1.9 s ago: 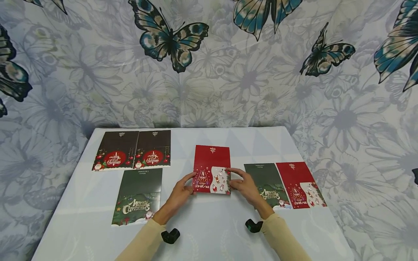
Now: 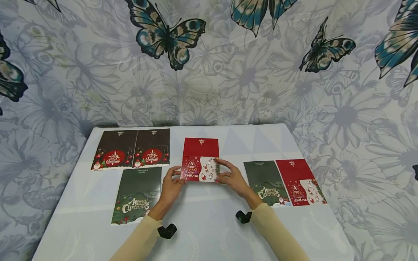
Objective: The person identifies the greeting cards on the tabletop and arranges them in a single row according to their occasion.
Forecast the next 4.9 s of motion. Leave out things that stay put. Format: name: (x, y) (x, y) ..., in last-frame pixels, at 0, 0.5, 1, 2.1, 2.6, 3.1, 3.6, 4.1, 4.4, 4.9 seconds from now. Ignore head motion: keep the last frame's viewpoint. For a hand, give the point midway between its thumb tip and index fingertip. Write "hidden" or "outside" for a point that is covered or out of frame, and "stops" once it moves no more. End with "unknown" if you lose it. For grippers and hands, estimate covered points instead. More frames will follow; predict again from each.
red Christmas card: (201, 159) (198, 157) (197, 156) (192, 152) (190, 152) (189, 153) (188, 151) stops
left hand: (181, 174) (179, 173) (179, 174) (174, 171) (173, 170) stops
right hand: (217, 170) (215, 168) (214, 167) (209, 162) (207, 161) stops

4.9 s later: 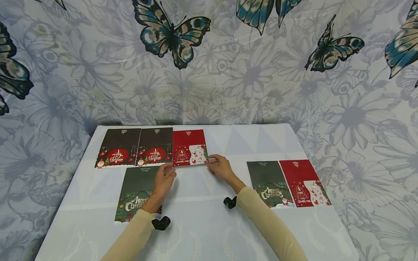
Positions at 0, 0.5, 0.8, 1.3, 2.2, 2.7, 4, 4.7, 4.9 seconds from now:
left hand: (172, 170) (173, 168) (172, 169) (174, 167) (174, 166) (175, 166) (184, 167) (199, 169) (204, 171)
right hand: (207, 162) (208, 163) (208, 162) (208, 162) (207, 163) (207, 163) (218, 164) (234, 163) (238, 163)

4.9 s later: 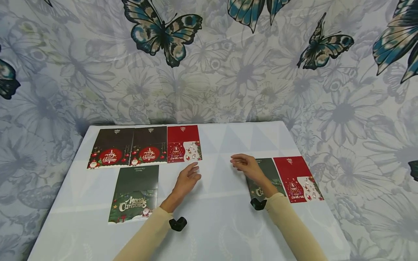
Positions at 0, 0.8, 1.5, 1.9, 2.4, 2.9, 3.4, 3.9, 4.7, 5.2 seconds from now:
left hand: (198, 169) (218, 174) (231, 178) unknown
right hand: (232, 161) (252, 165) (277, 171) (291, 178) (298, 179) (300, 181) (303, 181) (305, 181) (310, 181) (314, 179)

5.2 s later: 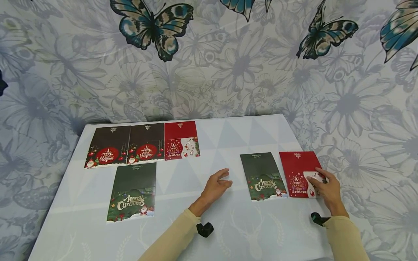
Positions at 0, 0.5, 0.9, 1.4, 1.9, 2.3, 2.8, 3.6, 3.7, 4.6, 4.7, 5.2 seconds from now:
red Christmas card: (303, 174) (300, 170) (291, 165) (273, 161) (257, 159) (246, 158) (235, 155) (225, 150) (226, 149) (221, 146) stops
left hand: (231, 176) (231, 177) (232, 175) (230, 172) (233, 173) (230, 173) (221, 171) (209, 165) (208, 165) (204, 164) stops
right hand: (315, 173) (312, 169) (304, 163) (287, 158) (271, 156) (260, 156) (249, 155) (243, 157) (243, 157) (239, 153) stops

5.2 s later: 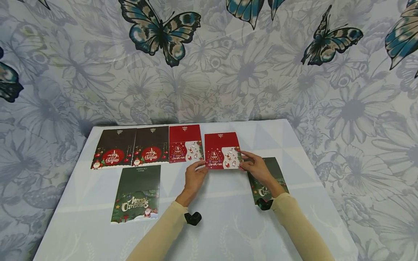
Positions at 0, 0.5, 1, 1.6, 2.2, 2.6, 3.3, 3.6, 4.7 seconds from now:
red Christmas card: (223, 150) (221, 151) (221, 149) (219, 146) (218, 144) (218, 144) stops

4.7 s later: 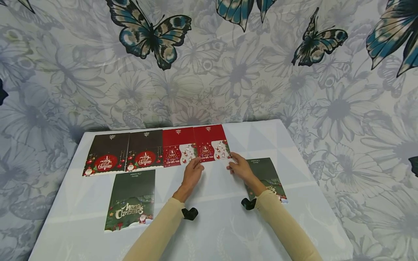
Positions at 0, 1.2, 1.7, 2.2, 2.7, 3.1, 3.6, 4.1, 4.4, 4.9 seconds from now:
green Christmas card: (131, 199) (131, 199) (131, 199) (131, 199) (131, 199) (130, 198) (133, 198) (139, 197) stops
left hand: (201, 163) (161, 167) (131, 178) (109, 189) (106, 198) (108, 200) (109, 201) (113, 202) (116, 201) (116, 200)
right hand: (230, 159) (204, 172) (191, 182) (177, 195) (169, 199) (167, 200) (163, 202) stops

